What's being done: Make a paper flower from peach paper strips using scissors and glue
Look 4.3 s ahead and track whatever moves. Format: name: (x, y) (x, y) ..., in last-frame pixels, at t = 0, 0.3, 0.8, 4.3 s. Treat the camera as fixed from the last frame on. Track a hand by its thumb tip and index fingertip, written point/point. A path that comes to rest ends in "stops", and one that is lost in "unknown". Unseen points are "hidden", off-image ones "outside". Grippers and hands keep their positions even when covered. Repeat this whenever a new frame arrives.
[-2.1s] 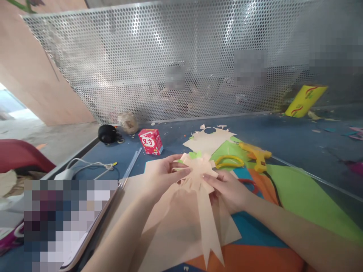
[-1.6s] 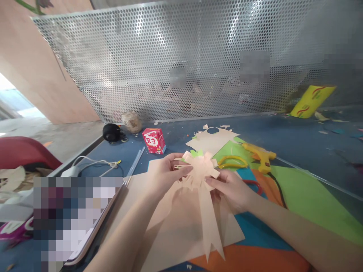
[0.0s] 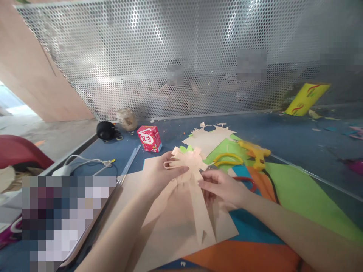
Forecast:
peach paper flower: (188, 162) (183, 156) (183, 157) (200, 172)
notched peach paper strip: (200, 208) (200, 200) (200, 203) (209, 222)
left hand: (188, 166)/(183, 158) (183, 161)/(178, 157) (183, 163)/(178, 160) (182, 186)/(167, 160)
right hand: (194, 183)/(198, 189) (196, 188)/(197, 184) (194, 189)/(198, 188) (199, 178)/(211, 182)

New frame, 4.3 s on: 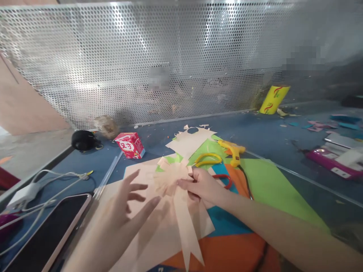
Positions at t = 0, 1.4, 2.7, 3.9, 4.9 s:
peach paper flower: (172, 177) (137, 213) stops
notched peach paper strip: (186, 225) (168, 171) (151, 159) (161, 171) (163, 174)
red and yellow scissors: (209, 166) (209, 166) (196, 168) (196, 173) (195, 177)
left hand: (158, 192)/(145, 168) (170, 172)/(168, 175) (150, 158)/(150, 158) (163, 164)/(162, 165) (160, 162)/(157, 166)
right hand: (176, 182)/(189, 185) (195, 164)/(192, 159) (194, 174)/(201, 166) (192, 178)/(206, 177) (186, 175)/(187, 165)

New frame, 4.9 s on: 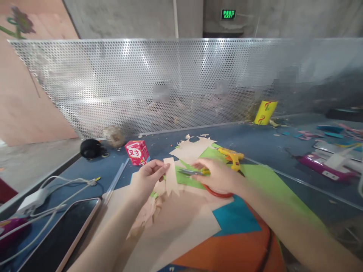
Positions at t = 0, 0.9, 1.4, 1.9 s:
peach paper flower: (149, 211) (145, 211) (155, 168) (167, 174)
notched peach paper strip: (171, 176) (193, 173) (189, 186) (183, 203)
red and yellow scissors: (201, 177) (220, 177) stops
left hand: (169, 165)/(165, 169) (147, 204)/(144, 190) (153, 160)/(146, 163) (168, 165)/(159, 163)
right hand: (192, 177)/(192, 169) (189, 164)/(187, 167) (180, 180)/(180, 181) (178, 191)/(176, 188)

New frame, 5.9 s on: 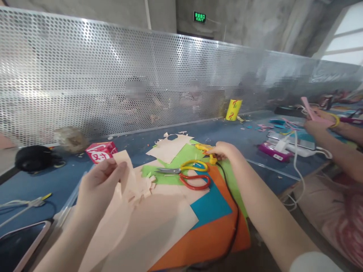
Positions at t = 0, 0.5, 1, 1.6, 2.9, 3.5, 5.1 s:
notched peach paper strip: (126, 171) (128, 174) (133, 178) (135, 180) (131, 177) (137, 180) (135, 182)
yellow hot glue gun: (209, 151) (206, 135) (173, 146) (170, 156) (170, 158) (170, 158) (201, 135)
left hand: (128, 164)/(127, 162) (131, 164)/(130, 164) (135, 167)/(135, 175) (136, 169)/(138, 176) (132, 167)/(133, 174) (138, 170)/(138, 177) (138, 166)/(137, 171)
right hand: (204, 156)/(211, 155) (207, 135)/(203, 136) (174, 158)/(169, 161) (169, 169)/(178, 174) (169, 171)/(169, 168) (168, 170)/(169, 165) (197, 136)/(197, 139)

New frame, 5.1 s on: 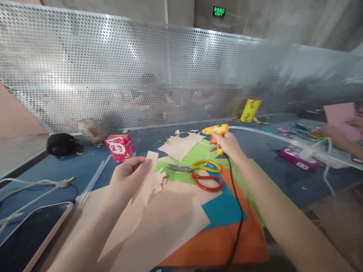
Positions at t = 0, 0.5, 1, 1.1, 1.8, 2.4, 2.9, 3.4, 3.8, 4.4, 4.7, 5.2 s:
peach paper flower: (158, 182) (158, 182) (158, 182) (158, 182) (150, 181) (152, 166) (158, 162) (159, 164) (160, 165) stops
notched peach paper strip: (149, 174) (151, 171) (165, 171) (170, 177) (179, 176) (183, 173) (176, 199) (178, 204) (175, 203) (175, 203) (175, 204) (175, 199)
yellow hot glue gun: (216, 133) (213, 144) (216, 149) stops
left hand: (153, 159)/(151, 164) (154, 161)/(152, 162) (162, 166)/(157, 164) (167, 167)/(160, 166) (151, 183)/(141, 169) (149, 162)/(144, 162) (153, 161)/(140, 159) (155, 161)/(145, 159) (157, 162)/(145, 160) (158, 164)/(146, 164) stops
right hand: (211, 134)/(211, 137) (212, 140)/(212, 143) (179, 159)/(178, 158) (171, 168)/(171, 167) (178, 164)/(181, 165) (181, 159)/(185, 161) (170, 182)/(168, 177) (170, 183)/(168, 185) (172, 183)/(169, 187) (171, 183)/(168, 187) (173, 184)/(173, 188) (178, 178)/(175, 180)

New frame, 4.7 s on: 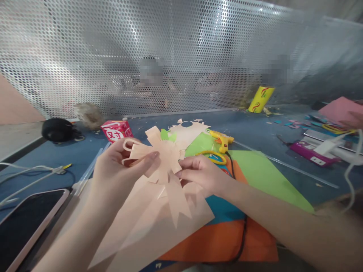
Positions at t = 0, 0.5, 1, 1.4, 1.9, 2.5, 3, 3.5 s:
peach paper flower: (162, 155) (162, 154) (162, 152) (162, 148) (165, 147) (165, 143) (167, 144) (169, 147)
notched peach paper strip: (177, 198) (177, 192) (176, 187) (176, 184) (174, 182) (178, 179) (178, 181) (182, 193)
left hand: (158, 153)/(144, 153) (158, 153)/(145, 152) (164, 153)/(150, 150) (167, 157)/(157, 147) (168, 156)/(157, 149) (167, 154)/(157, 148) (167, 155)/(156, 153) (168, 159)/(158, 154)
right hand: (175, 175)/(175, 180) (180, 169)/(177, 172) (173, 163)/(174, 172) (173, 162)/(173, 172) (172, 162)/(169, 161) (173, 156)/(172, 156) (173, 157)/(173, 162) (175, 162)/(183, 170)

